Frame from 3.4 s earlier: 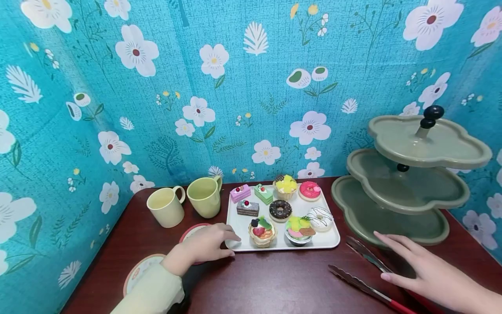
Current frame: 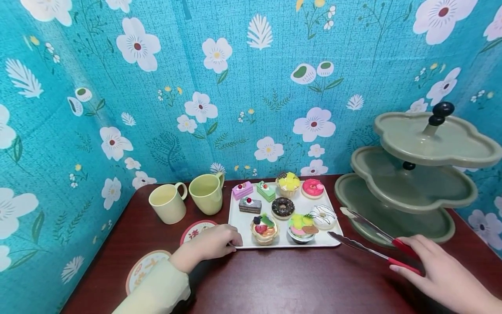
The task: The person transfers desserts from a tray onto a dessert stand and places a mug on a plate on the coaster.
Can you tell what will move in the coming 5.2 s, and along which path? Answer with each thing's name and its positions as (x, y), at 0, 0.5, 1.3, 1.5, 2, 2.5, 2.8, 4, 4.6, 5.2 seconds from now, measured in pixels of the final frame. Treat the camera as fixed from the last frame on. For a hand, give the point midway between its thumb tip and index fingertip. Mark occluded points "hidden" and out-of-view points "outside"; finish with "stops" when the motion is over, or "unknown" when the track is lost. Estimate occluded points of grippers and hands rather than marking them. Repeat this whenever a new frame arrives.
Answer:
metal tongs with red handles: (378, 242) (371, 236) (360, 230) (358, 229) (354, 227) (352, 227) (352, 228) (360, 221) (373, 218) (385, 215)
white donut with chocolate drizzle: (323, 215) (323, 215) (323, 215) (323, 215) (323, 215) (323, 215) (323, 215) (330, 207) (343, 203) (355, 199)
right hand: (398, 257) (390, 250) (380, 241) (378, 240) (372, 236) (371, 235) (371, 235) (382, 230) (395, 230) (406, 228)

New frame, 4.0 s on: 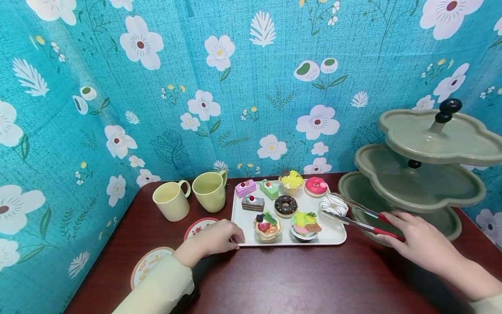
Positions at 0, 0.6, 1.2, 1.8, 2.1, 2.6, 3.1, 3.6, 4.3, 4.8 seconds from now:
metal tongs with red handles: (364, 220) (378, 217) (389, 214) (395, 213) (398, 214) (396, 214) (395, 214) (397, 215) (390, 214) (373, 208)
white donut with chocolate drizzle: (333, 206) (347, 202) (358, 198) (367, 197) (369, 198) (369, 197) (368, 198) stops
right hand: (386, 229) (399, 229) (411, 227) (417, 222) (419, 222) (416, 221) (414, 221) (419, 221) (409, 224) (391, 219)

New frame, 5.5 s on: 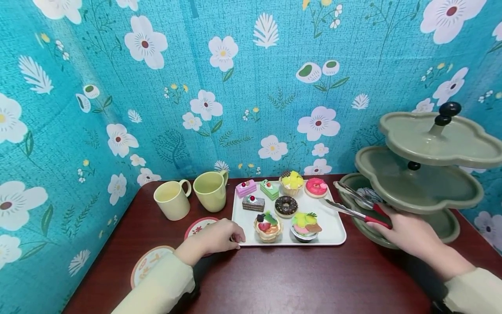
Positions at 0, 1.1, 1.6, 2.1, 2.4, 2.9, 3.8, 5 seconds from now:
metal tongs with red handles: (358, 204) (341, 198) (337, 197) (337, 196) (338, 198) (343, 202) (359, 210) (405, 223)
pink frosted donut: (316, 188) (316, 188) (316, 188) (315, 188) (314, 190) (316, 193) (328, 198) (369, 201)
right hand: (378, 215) (360, 207) (357, 205) (356, 207) (357, 208) (361, 212) (380, 222) (433, 234)

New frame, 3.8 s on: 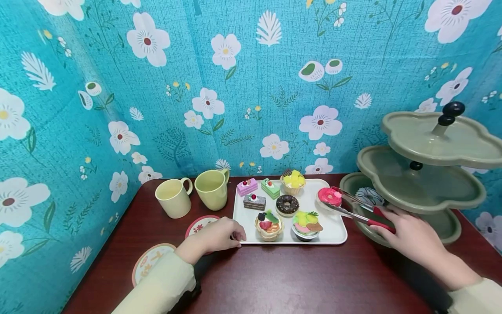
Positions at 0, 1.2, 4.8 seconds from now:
metal tongs with red handles: (360, 209) (407, 223) (427, 229)
pink frosted donut: (329, 197) (370, 201) (416, 214)
right hand: (382, 222) (435, 234) (457, 235)

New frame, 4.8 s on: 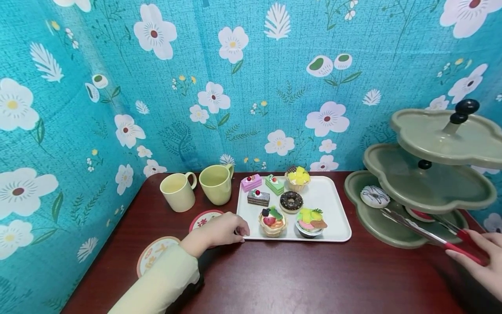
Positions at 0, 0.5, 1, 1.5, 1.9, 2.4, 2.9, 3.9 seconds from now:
metal tongs with red handles: (435, 229) (413, 225) (385, 220) (358, 210) (347, 205) (337, 204) (331, 205) (320, 205)
right hand: (466, 237) (437, 238) (408, 232) (377, 219) (365, 213) (354, 209) (347, 210) (337, 209)

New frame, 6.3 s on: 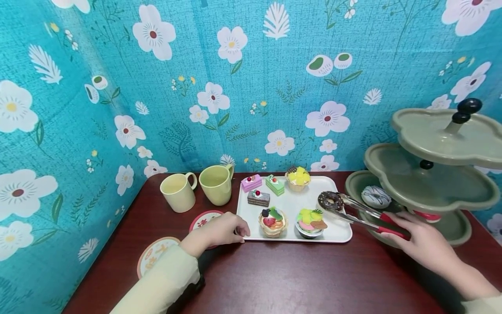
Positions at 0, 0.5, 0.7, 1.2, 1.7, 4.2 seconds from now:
metal tongs with red handles: (370, 216) (385, 218) (393, 219) (411, 225) (425, 234) hidden
chocolate donut with sprinkles: (330, 201) (343, 200) (350, 200) (366, 204) (380, 208) hidden
right hand: (390, 227) (407, 230) (415, 231) (434, 238) (447, 244) unknown

